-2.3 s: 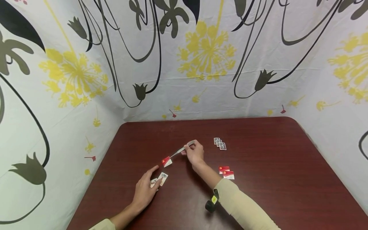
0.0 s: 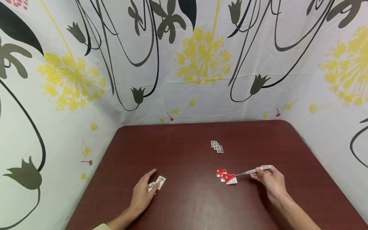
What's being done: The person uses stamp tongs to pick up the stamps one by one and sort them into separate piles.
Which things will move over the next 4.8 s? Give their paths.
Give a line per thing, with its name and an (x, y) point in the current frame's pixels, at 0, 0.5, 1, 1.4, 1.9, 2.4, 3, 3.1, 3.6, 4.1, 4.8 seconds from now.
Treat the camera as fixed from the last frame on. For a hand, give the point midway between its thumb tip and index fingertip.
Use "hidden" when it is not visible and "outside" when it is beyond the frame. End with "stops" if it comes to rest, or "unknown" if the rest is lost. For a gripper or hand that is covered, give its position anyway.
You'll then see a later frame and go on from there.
metal stamp tongs: (252, 171) (253, 173) (254, 173) (256, 173) (257, 171) (247, 157) (210, 155) (204, 155) (182, 160) (173, 162) (169, 162)
left hand: (160, 176) (161, 176) (161, 176) (160, 176) (160, 176) (160, 176) (157, 178) (157, 180) (157, 185) stops
right hand: (260, 168) (261, 171) (262, 170) (263, 171) (265, 168) (255, 155) (218, 151) (212, 151) (188, 155) (179, 157) (175, 158)

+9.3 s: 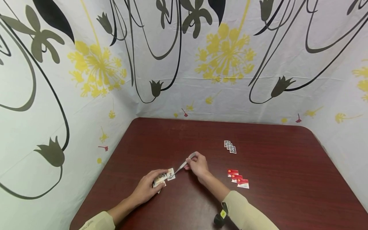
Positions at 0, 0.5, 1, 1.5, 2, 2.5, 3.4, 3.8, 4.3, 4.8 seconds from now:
metal stamp tongs: (185, 164) (184, 160) (183, 158) (184, 156) (188, 144) (190, 140) stops
cream picture stamp: (171, 174) (171, 173) (171, 173) (173, 170) (173, 153) (173, 144) (173, 145) (172, 144) (172, 141) (171, 141)
right hand: (191, 159) (190, 156) (189, 154) (191, 151) (195, 141) (197, 139) stops

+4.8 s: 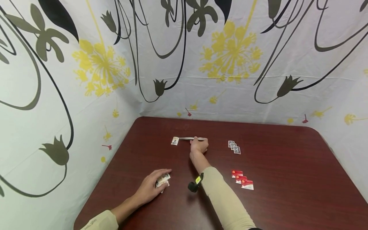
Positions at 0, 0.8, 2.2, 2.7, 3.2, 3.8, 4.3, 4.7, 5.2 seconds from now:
metal stamp tongs: (191, 139) (189, 143) (179, 160) (177, 161) (180, 159) (184, 157) (186, 156) (186, 157) (187, 162)
cream picture stamp: (164, 178) (164, 178) (164, 176) (164, 177) (166, 175) (170, 171) (171, 170) (171, 171) (170, 174)
right hand: (200, 137) (197, 140) (184, 155) (182, 156) (186, 155) (190, 153) (193, 152) (193, 153) (192, 157)

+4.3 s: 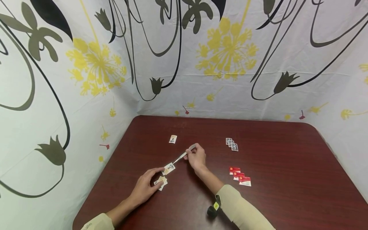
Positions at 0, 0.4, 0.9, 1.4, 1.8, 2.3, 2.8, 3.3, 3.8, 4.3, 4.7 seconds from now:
metal stamp tongs: (184, 155) (184, 155) (185, 160) (181, 160) (183, 158) (191, 154) (193, 153) (191, 156) (190, 159) (189, 155) (190, 156)
cream picture stamp: (168, 169) (168, 169) (167, 172) (166, 172) (167, 171) (178, 164) (177, 161) (176, 166) stops
cream picture stamp: (162, 180) (162, 180) (162, 180) (162, 180) (162, 180) (168, 168) stops
left hand: (167, 176) (167, 176) (167, 176) (167, 176) (167, 174) (168, 168) (172, 171) (173, 173) stops
right hand: (190, 150) (190, 151) (190, 155) (186, 155) (188, 154) (198, 150) (199, 150) (197, 153) (195, 156) (195, 152) (195, 152)

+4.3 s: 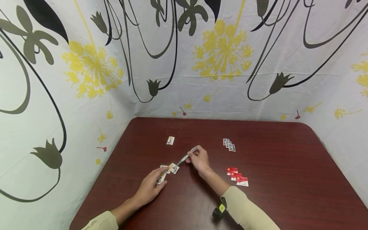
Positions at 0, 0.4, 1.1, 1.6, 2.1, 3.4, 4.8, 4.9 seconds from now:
metal stamp tongs: (186, 157) (187, 157) (185, 159) (186, 156) (187, 154) (190, 139) stops
cream picture stamp: (174, 169) (174, 170) (173, 172) (174, 171) (175, 169) (173, 143) stops
right hand: (192, 153) (192, 153) (191, 155) (192, 152) (193, 151) (198, 138) stops

